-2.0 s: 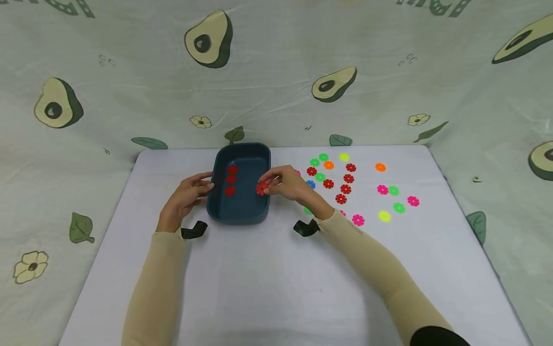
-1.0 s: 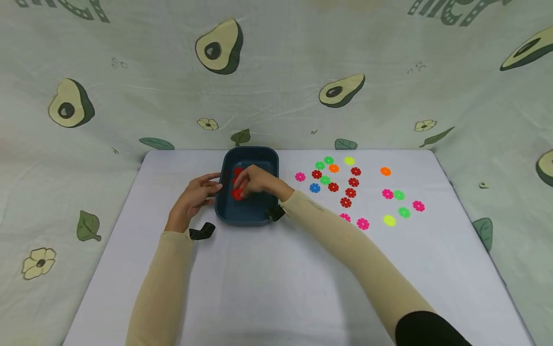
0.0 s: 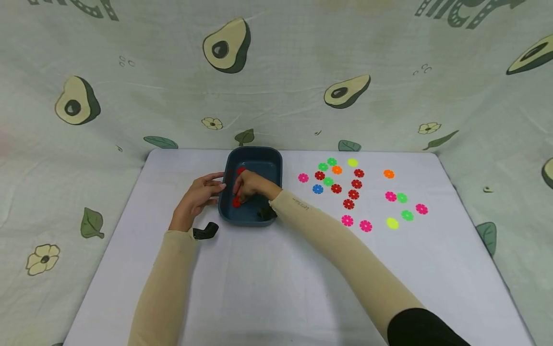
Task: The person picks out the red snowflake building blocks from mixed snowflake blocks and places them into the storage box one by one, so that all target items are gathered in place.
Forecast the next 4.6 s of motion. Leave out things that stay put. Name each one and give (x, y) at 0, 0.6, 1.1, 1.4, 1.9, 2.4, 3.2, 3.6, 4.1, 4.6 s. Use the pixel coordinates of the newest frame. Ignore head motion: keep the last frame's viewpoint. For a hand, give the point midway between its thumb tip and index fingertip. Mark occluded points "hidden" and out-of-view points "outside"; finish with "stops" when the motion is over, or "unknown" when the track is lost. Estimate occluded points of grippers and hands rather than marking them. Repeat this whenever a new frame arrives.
right hand: (237, 200) (242, 192) (267, 190) (286, 191) (316, 192) (342, 193) (361, 202) (357, 203) (349, 202) (348, 203)

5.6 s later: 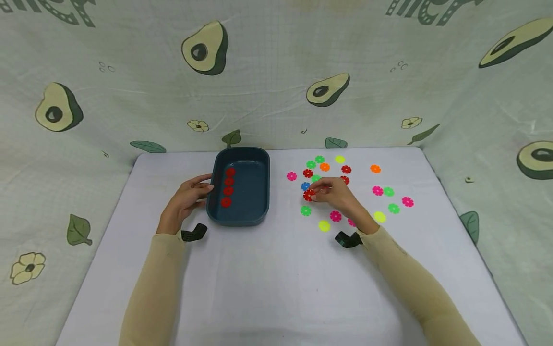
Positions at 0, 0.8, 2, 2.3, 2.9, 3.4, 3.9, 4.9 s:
red snowflake block: (308, 195) (275, 190) (229, 198) (226, 200) (225, 206) (224, 209) stops
right hand: (313, 194) (277, 189) (229, 197) (225, 199) (224, 205) (223, 207) (223, 205) (276, 191)

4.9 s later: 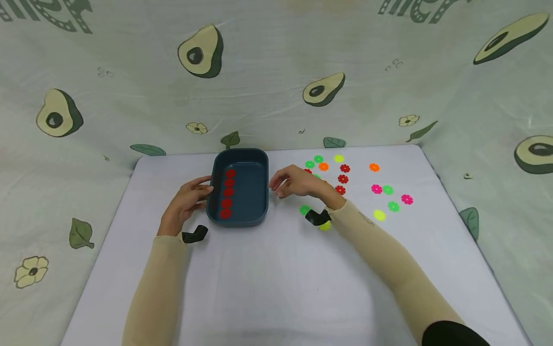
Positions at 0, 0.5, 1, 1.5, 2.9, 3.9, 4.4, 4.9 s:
red snowflake block: (322, 185) (322, 185) (322, 185) (322, 185) (321, 186) (281, 176) (249, 169) (238, 167)
right hand: (275, 192) (313, 186) (332, 183) (329, 183) (325, 185) (284, 174) (250, 168) (238, 166)

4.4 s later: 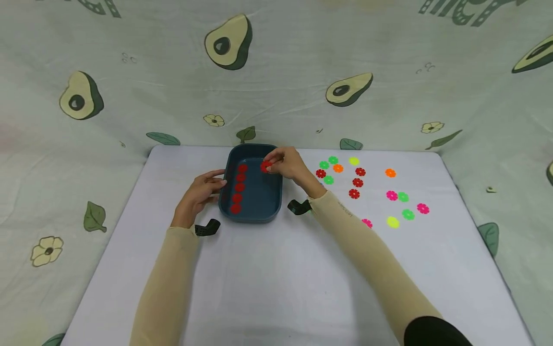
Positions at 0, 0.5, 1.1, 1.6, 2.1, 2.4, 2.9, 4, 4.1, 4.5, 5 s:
red snowflake block: (266, 166) (254, 163) (251, 166) stops
right hand: (267, 165) (254, 162) (254, 165) (254, 166) (261, 163) (281, 161) (307, 164) (325, 172) (325, 173) (319, 173) (319, 175)

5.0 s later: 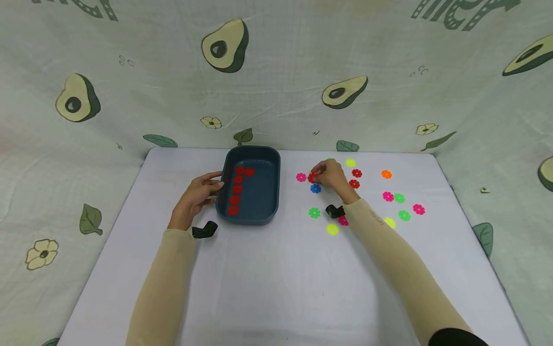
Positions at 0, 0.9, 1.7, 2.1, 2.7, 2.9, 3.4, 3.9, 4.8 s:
red snowflake block: (313, 178) (295, 174) (256, 174) (247, 175) (246, 178) (246, 179) stops
right hand: (316, 176) (298, 172) (257, 173) (248, 174) (249, 176) (249, 178) (250, 180) (251, 178) (294, 179)

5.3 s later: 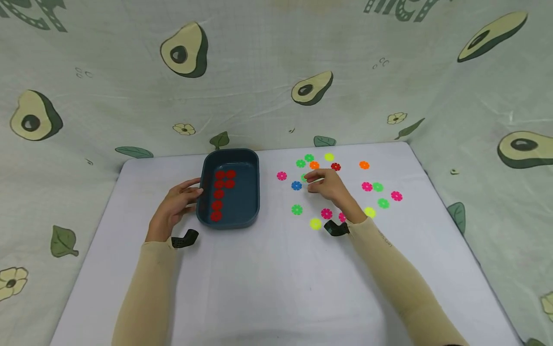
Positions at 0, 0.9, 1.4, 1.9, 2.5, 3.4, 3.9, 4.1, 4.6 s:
red snowflake block: (330, 189) (330, 189) (330, 187) (330, 189) (323, 191) (279, 189) (248, 186) (240, 187) (227, 184)
right hand: (309, 183) (335, 186) (333, 187) (333, 189) (327, 191) (282, 188) (249, 186) (239, 186) (227, 184)

